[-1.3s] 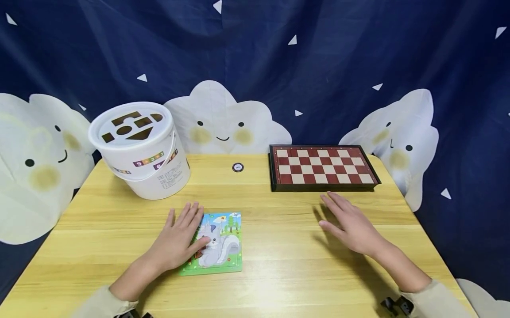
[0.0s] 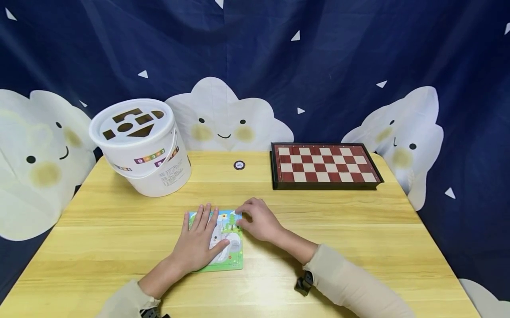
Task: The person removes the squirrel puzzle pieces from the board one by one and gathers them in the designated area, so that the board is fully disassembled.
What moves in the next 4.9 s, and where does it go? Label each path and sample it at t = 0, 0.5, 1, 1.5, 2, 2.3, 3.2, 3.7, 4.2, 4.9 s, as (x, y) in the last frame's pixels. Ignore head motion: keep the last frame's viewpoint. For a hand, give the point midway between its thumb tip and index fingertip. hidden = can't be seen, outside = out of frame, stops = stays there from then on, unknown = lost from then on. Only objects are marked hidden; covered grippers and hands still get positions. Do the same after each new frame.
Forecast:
puzzle corner piece with small trees and sun: (231, 222) (231, 222) (230, 220) (230, 218) (236, 214) (254, 208) (337, 208) (352, 211) stops
right hand: (233, 220) (233, 219) (233, 215) (233, 215) (242, 208) (259, 203) (342, 202) (357, 206) (357, 206) (337, 201)

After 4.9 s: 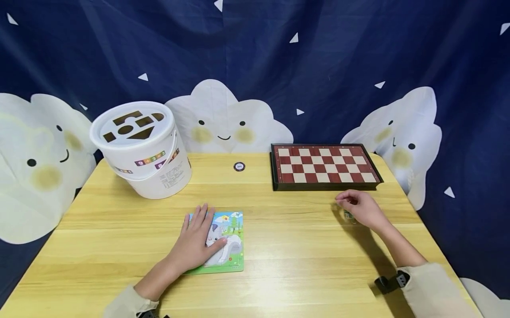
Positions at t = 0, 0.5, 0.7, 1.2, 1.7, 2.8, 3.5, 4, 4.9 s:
puzzle piece with blue sky and squirrel ear: (216, 222) (216, 222) (216, 222) (216, 222) (216, 222) (214, 222) (214, 220) (213, 220) (260, 203)
left hand: (217, 224) (203, 225) stops
right hand: (337, 201) (293, 204) (272, 208) (234, 220) (225, 226) (223, 225) (222, 224) (222, 222) (269, 205)

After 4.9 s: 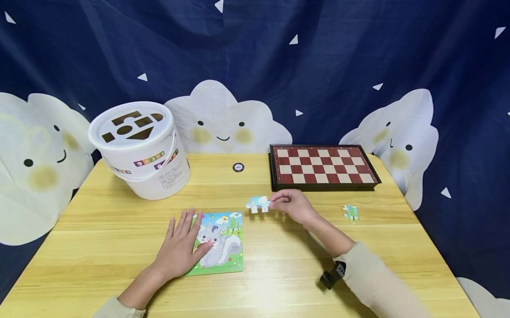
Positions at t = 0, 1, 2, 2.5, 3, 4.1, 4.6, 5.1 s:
puzzle piece with blue sky and squirrel ear: (259, 203) (323, 205) (330, 210) stops
right hand: (268, 205) (334, 205) (340, 209) (325, 206) (288, 205) (214, 229) (204, 232) (201, 232)

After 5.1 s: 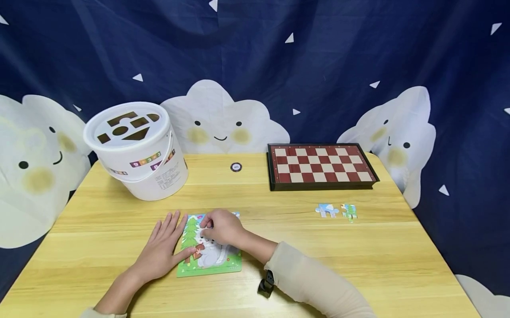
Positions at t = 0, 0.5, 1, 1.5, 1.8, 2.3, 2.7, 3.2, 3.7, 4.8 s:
puzzle corner piece with green pine treetop: (194, 227) (194, 227) (193, 226) (192, 225) (192, 225) (208, 217) (243, 208) (283, 206) (300, 208) (301, 208)
right hand: (199, 233) (199, 232) (198, 232) (198, 232) (198, 232) (213, 223) (248, 215) (289, 211) (305, 213) (296, 203)

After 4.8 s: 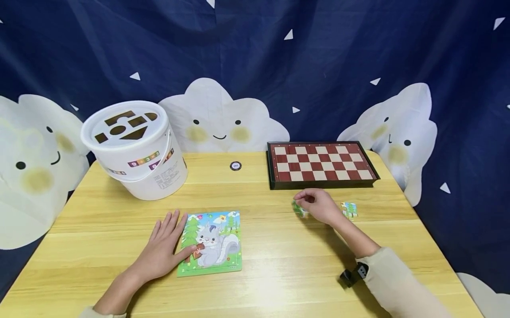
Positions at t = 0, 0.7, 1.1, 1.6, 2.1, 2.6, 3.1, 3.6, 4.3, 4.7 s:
puzzle piece with white squirrel tail: (229, 240) (229, 240) (229, 240) (229, 240) (229, 240) (229, 239) (243, 227) (280, 216) (327, 215) (352, 228)
left hand: (189, 231) (214, 240) (217, 238) (218, 238) unknown
right hand: (296, 202) (247, 216) (229, 227) (226, 232) (225, 234) (226, 230) (242, 219) (280, 208) (327, 207) (350, 219)

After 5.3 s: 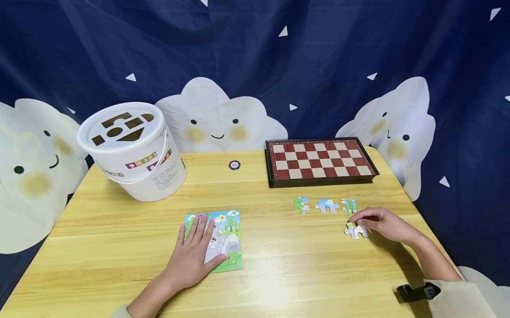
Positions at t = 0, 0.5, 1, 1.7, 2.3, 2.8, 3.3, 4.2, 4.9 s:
puzzle piece with gray squirrel face: (214, 240) (214, 240) (214, 240) (214, 240) (214, 240) (214, 240) (209, 239) (223, 229) (274, 218)
right hand: (355, 222) (351, 220) (309, 216) (242, 218) (214, 230) (209, 233) (207, 231) (221, 219) (275, 209)

